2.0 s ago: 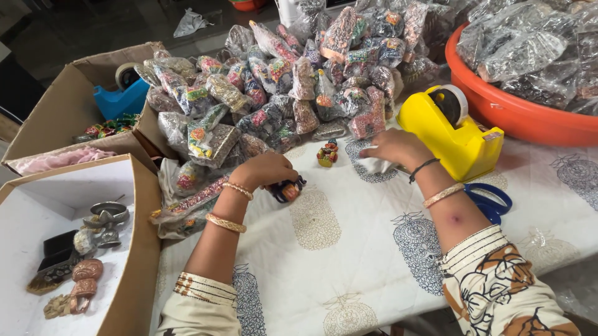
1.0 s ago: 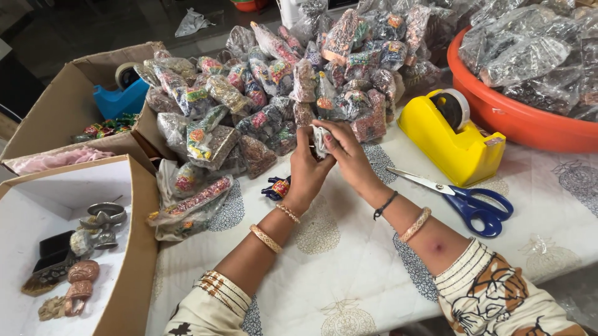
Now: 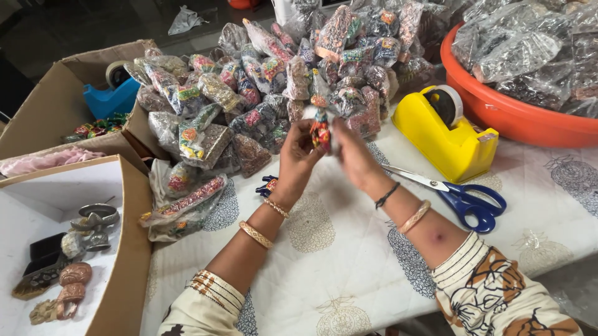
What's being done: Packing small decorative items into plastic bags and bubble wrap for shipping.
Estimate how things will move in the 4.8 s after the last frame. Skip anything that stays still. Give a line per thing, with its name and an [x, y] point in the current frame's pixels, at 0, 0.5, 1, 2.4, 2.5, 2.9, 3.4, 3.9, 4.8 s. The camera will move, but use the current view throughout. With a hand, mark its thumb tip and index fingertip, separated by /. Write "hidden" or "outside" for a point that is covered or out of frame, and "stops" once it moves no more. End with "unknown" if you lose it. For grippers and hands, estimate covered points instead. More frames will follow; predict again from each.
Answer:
dark blue painted elephant figurine: [268, 187] [268, 187] [268, 187] [296, 147] [298, 150] [291, 136] [278, 130] [302, 143] [263, 184]
small orange and yellow figurine: [320, 132] [321, 134] [318, 127] hidden hidden [312, 165] stops
small white cloth: [322, 118] [333, 130] [337, 128] [299, 128] [295, 128] [315, 124] [300, 143] [315, 148] [401, 156]
left hand: [326, 145]/[316, 124] [335, 150]/[316, 123] [337, 153]/[309, 113] [299, 132]/[305, 123] [294, 132]/[304, 124] [278, 115]/[295, 111] [277, 120]/[276, 113] [292, 126]/[297, 126] [270, 174]/[273, 173]
right hand: [343, 118]/[328, 113] [335, 123]/[327, 129] [324, 137]/[323, 134] [306, 154]/[297, 123] [301, 161]/[295, 125] [321, 141]/[321, 125] [307, 157]/[301, 138] [300, 159]/[301, 144] [411, 151]/[401, 140]

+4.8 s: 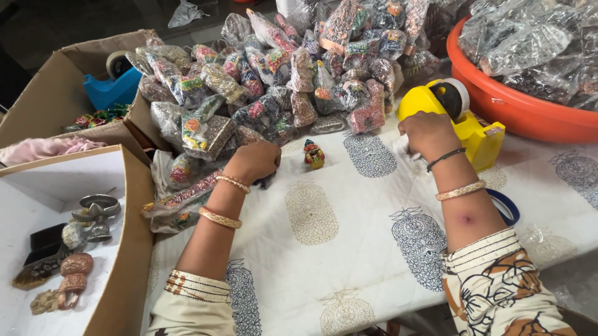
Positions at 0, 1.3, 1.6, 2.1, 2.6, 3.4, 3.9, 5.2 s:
small white cloth: [404, 149] [421, 150] stops
left hand: [273, 166]/[275, 164] [382, 224]/[389, 222] [381, 220]/[387, 219] [380, 221]/[387, 218] [379, 224]/[387, 220] outside [595, 319]/[583, 294] outside
right hand: [413, 145]/[404, 134] outside [583, 313]/[583, 278] outside outside outside outside outside

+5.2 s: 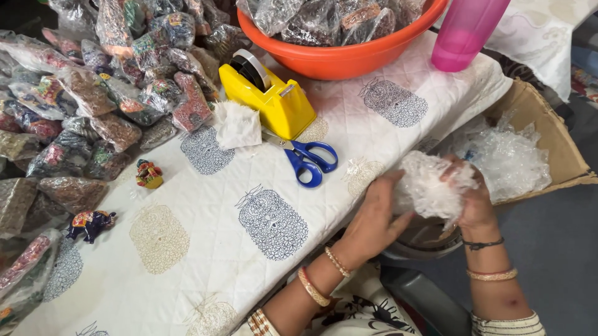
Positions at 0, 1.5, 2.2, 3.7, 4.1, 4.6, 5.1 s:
bunch of clear plastic wrap scraps: [432, 185] [527, 184] [445, 188] [362, 186] [347, 178] [354, 164] [367, 163]
left hand: [409, 215]/[402, 175] [375, 198]/[370, 188] [339, 172]/[350, 162] [323, 213]/[335, 195] [299, 191]/[308, 174] [360, 202]/[358, 148] [342, 185]/[354, 168]
right hand: [449, 192]/[445, 171] [486, 188]/[476, 162] [448, 201]/[446, 186] [418, 180]/[418, 159] [440, 167]/[438, 153] [376, 151]/[363, 120] [432, 149]/[429, 145]

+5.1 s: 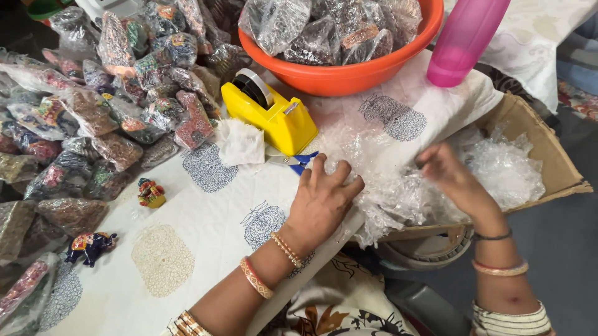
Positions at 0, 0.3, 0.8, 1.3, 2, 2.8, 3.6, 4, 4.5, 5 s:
bunch of clear plastic wrap scraps: [374, 177] [368, 178] [380, 194] [381, 197] [382, 200] [369, 180] [361, 173] [360, 171] [356, 171] [355, 172]
left hand: [349, 199]/[360, 182] [348, 200]/[360, 183] [381, 223]/[367, 167] [353, 195]/[370, 171] [350, 191]/[367, 169] [374, 228]/[366, 154] [356, 202]/[358, 164] [355, 199]/[351, 167] [349, 195]/[341, 162] [351, 197]/[343, 162]
right hand: [434, 161]/[430, 156] [408, 202]/[394, 183] [408, 186]/[405, 153] [432, 179]/[427, 158] [414, 223]/[400, 172] [399, 205]/[398, 161] [480, 171]/[489, 157] [469, 171]/[468, 140] [510, 121]/[511, 115] [585, 112]/[548, 118]

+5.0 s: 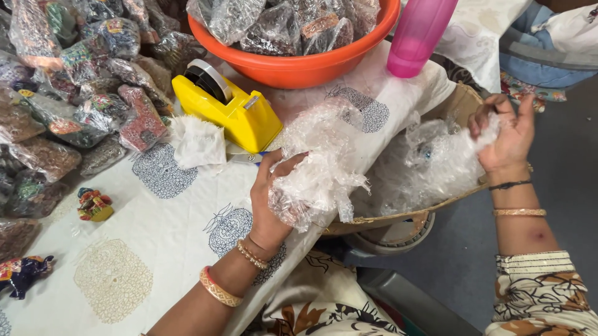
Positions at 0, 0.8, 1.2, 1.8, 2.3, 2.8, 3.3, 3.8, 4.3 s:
bunch of clear plastic wrap scraps: [318, 168] [317, 168] [332, 175] [333, 196] [334, 197] [331, 195] [330, 192] [366, 216] [323, 176]
left hand: [315, 194]/[305, 158] [314, 194]/[303, 158] [322, 206]/[316, 169] [330, 206]/[336, 166] [330, 211]/[334, 167] [322, 213]/[330, 166] [329, 210]/[328, 167] [357, 232]/[360, 182] [318, 198]/[318, 146]
right hand: [519, 98]/[490, 105] [465, 112]/[487, 92] [386, 129]/[402, 109] [349, 157]/[343, 136] [423, 122]/[435, 114] [450, 102]/[453, 104] [410, 141]/[412, 132] [431, 120]/[437, 110] [492, 90]/[499, 77]

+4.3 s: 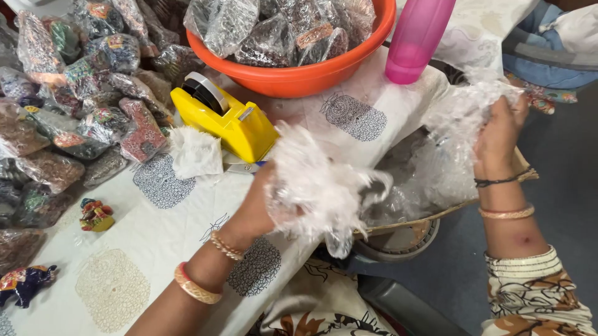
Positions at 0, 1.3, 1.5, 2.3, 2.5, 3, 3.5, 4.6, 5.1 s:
bunch of clear plastic wrap scraps: [320, 189] [324, 190] [329, 190] [391, 188] [387, 179] [347, 176] [334, 179] [322, 176] [325, 188]
clear bubble wrap sheet: hidden hidden hidden hidden hidden [436, 160] [436, 160] [436, 160] [454, 116]
left hand: [314, 211]/[315, 159] [304, 211]/[310, 170] [309, 211]/[309, 167] [378, 212]/[383, 163] [379, 213]/[378, 128] [340, 189]/[342, 146] [323, 186]/[315, 138] [300, 192]/[293, 145] [313, 201]/[308, 155]
right hand: [495, 99]/[502, 85] [391, 173]/[390, 161] [390, 189]/[377, 177] [384, 164]/[377, 143] [376, 161]/[364, 145] [390, 136]/[359, 128] [390, 209]/[383, 174] [380, 157]/[370, 126] [473, 103]/[481, 81]

